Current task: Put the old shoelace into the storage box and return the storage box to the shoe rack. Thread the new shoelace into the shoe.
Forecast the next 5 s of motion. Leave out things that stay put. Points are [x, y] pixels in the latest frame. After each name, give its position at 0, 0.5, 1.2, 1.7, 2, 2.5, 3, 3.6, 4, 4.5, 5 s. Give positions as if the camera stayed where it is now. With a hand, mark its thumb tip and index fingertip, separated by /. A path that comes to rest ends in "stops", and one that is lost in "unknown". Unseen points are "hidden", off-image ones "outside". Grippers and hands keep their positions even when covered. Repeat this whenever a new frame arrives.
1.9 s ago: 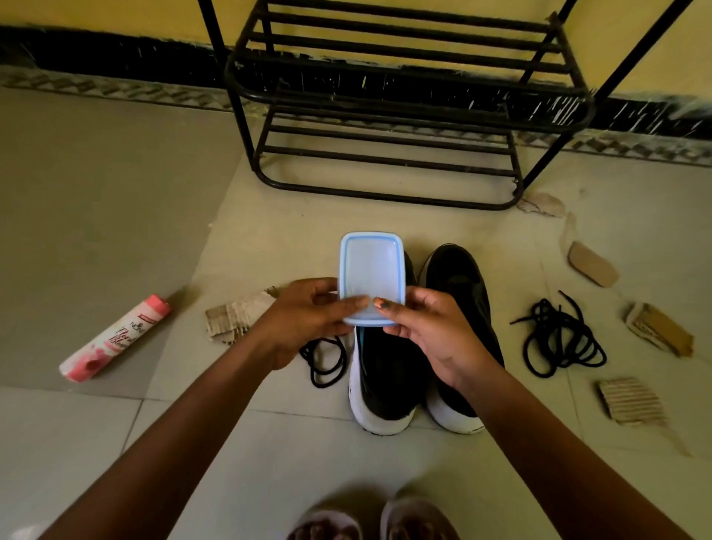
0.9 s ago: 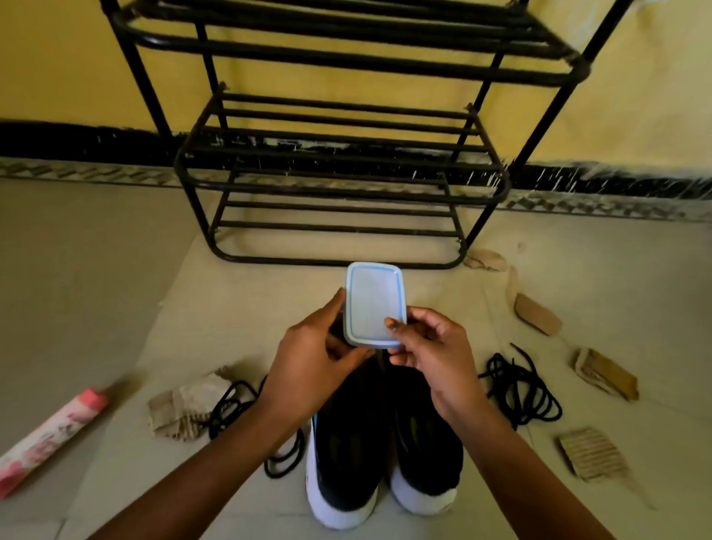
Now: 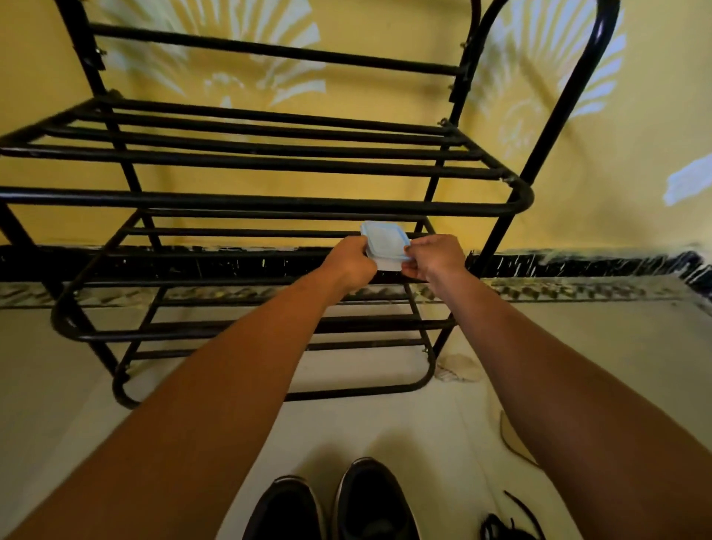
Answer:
black shoelace: outside outside outside outside outside outside outside outside [85, 500] outside outside
left hand: [368, 271]/[375, 249] [367, 277]/[375, 260] [211, 458]/[236, 419] outside outside outside outside outside outside [37, 475]/[19, 448] outside
right hand: [405, 249]/[405, 247] [413, 253]/[416, 259] [310, 438]/[307, 412] outside outside outside outside [259, 532]/[247, 529] [403, 448]/[394, 482] outside outside

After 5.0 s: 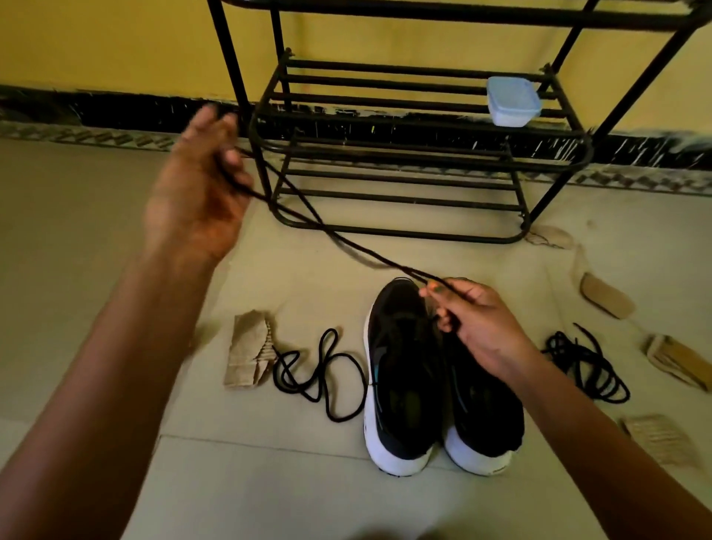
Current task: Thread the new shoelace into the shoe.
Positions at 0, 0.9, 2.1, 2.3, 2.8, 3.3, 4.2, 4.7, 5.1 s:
black shoelace: [330, 232] [307, 266] [416, 275] [419, 263] [442, 257] [481, 257] [460, 265] stops
left hand: [232, 129]/[220, 107] [159, 221]/[160, 199] [243, 224]/[252, 223] [245, 196]/[252, 192] [408, 122]/[413, 114] [496, 276]/[502, 273] [450, 315]/[457, 307] [450, 316]/[461, 306] [443, 309]/[450, 304]
right hand: [429, 285]/[416, 294] [468, 306]/[459, 302] [580, 309]/[590, 313] [602, 307]/[595, 313] [565, 295]/[573, 290] [502, 282]/[513, 276] [459, 327]/[464, 324] [459, 333]/[463, 324] [458, 333]/[462, 323]

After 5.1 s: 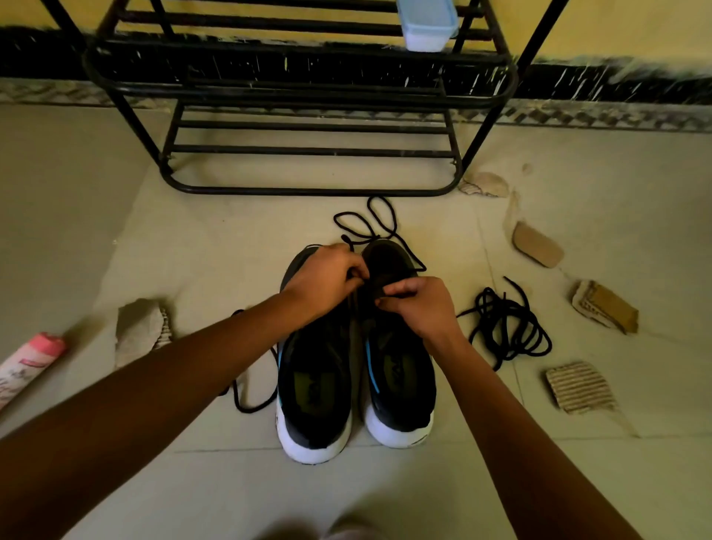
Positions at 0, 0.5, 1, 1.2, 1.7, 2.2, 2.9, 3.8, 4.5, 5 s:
left hand: [358, 277]/[367, 270] [362, 284]/[371, 278] [361, 286]/[367, 280] [361, 285]/[367, 280] [363, 284]/[370, 280] [369, 287]/[368, 273] [366, 281]/[364, 273] [367, 283]/[358, 259] [365, 277]/[364, 266] [360, 284]/[367, 262]

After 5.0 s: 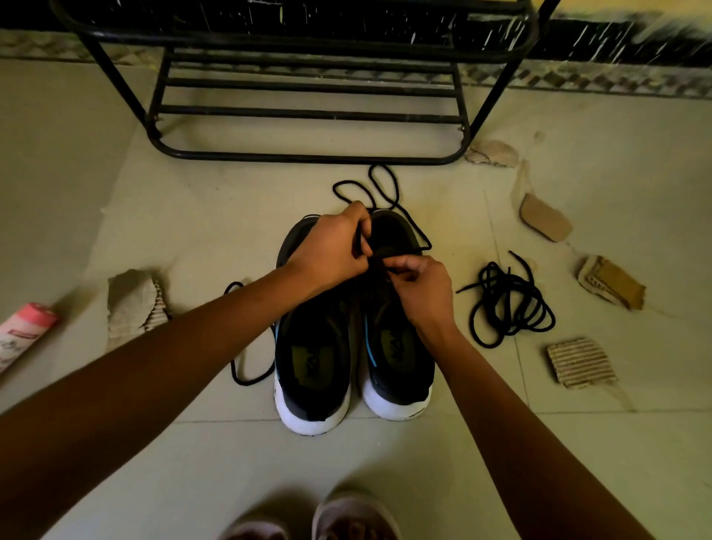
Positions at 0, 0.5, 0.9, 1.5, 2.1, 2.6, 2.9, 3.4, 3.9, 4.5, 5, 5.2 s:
black shoelace: [376, 197] [375, 197] [375, 197] [376, 198] [415, 247] [433, 272] [422, 276] [420, 259] [415, 241] [420, 250] [424, 249] [429, 246]
left hand: [361, 256]/[369, 233] [368, 257]/[367, 231] [374, 257]/[363, 222] [392, 288]/[368, 260] [374, 306]/[362, 312] [372, 307]/[361, 308] [396, 305]/[365, 316] [362, 281]/[346, 279] [403, 251]/[385, 240] [402, 268]/[398, 256] [399, 260]/[410, 259] [397, 261]/[409, 253]
right hand: [382, 271]/[379, 262] [383, 271]/[378, 262] [383, 270]/[378, 262] [388, 274]/[386, 272] [524, 266]/[513, 261] outside [562, 304]/[553, 311] [417, 261]/[414, 268] [411, 246]/[416, 265] [425, 242]/[436, 238] [427, 262]/[435, 252] [438, 258]/[437, 244]

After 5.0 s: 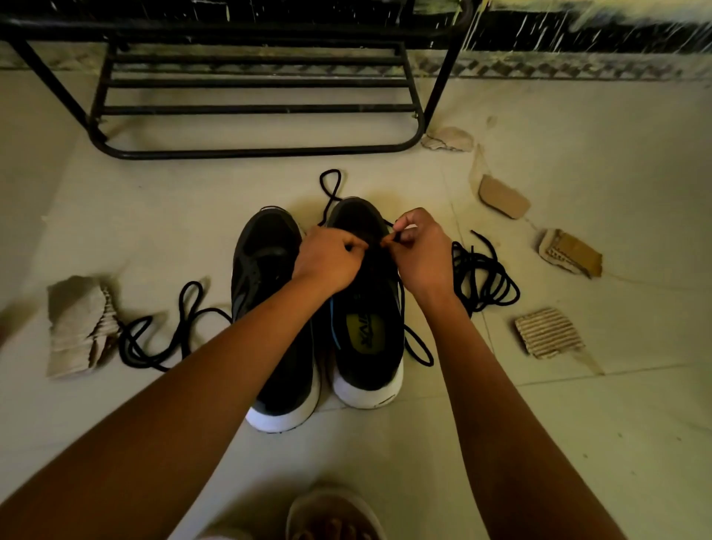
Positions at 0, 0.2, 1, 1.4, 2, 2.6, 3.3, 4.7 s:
left hand: [360, 243]/[372, 242] [358, 244]/[370, 236] [368, 238]/[371, 235] [366, 237]/[366, 233] [365, 239]/[366, 236] [369, 248]/[366, 238] [371, 245]/[369, 241] [378, 241]/[364, 241]
right hand: [389, 242]/[394, 231] [399, 238]/[396, 223] [372, 241]/[398, 231] [374, 234]/[373, 234] [378, 243]/[386, 228] [380, 243]/[385, 232] [377, 242]/[379, 234] [375, 291]/[398, 246]

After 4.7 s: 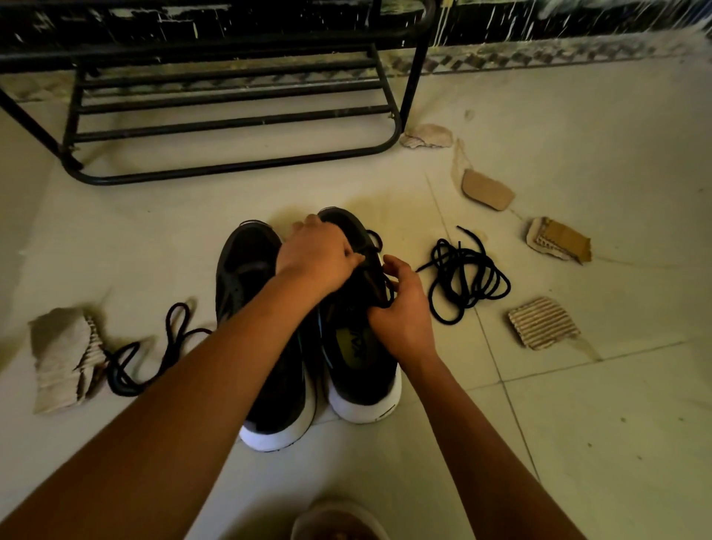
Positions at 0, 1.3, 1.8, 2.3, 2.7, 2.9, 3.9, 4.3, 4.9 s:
black shoelace: [372, 247] [329, 248] [329, 238] [387, 205] [370, 284] [373, 286] [367, 271] [384, 271] [393, 275]
left hand: [362, 248]/[349, 248] [314, 223]/[315, 222] [316, 216]/[318, 220] [357, 205]/[360, 182] [357, 280]/[326, 289] [365, 287]/[335, 307] [351, 249]/[345, 249] [362, 259]/[352, 246] [364, 322]/[362, 315]
right hand: [363, 298]/[383, 251] [367, 308]/[378, 258] [367, 308]/[378, 259] [366, 307]/[378, 260] [357, 297]/[368, 275] [364, 296]/[368, 283] [372, 311]/[381, 269] [386, 274]/[376, 261] [394, 276]/[386, 262]

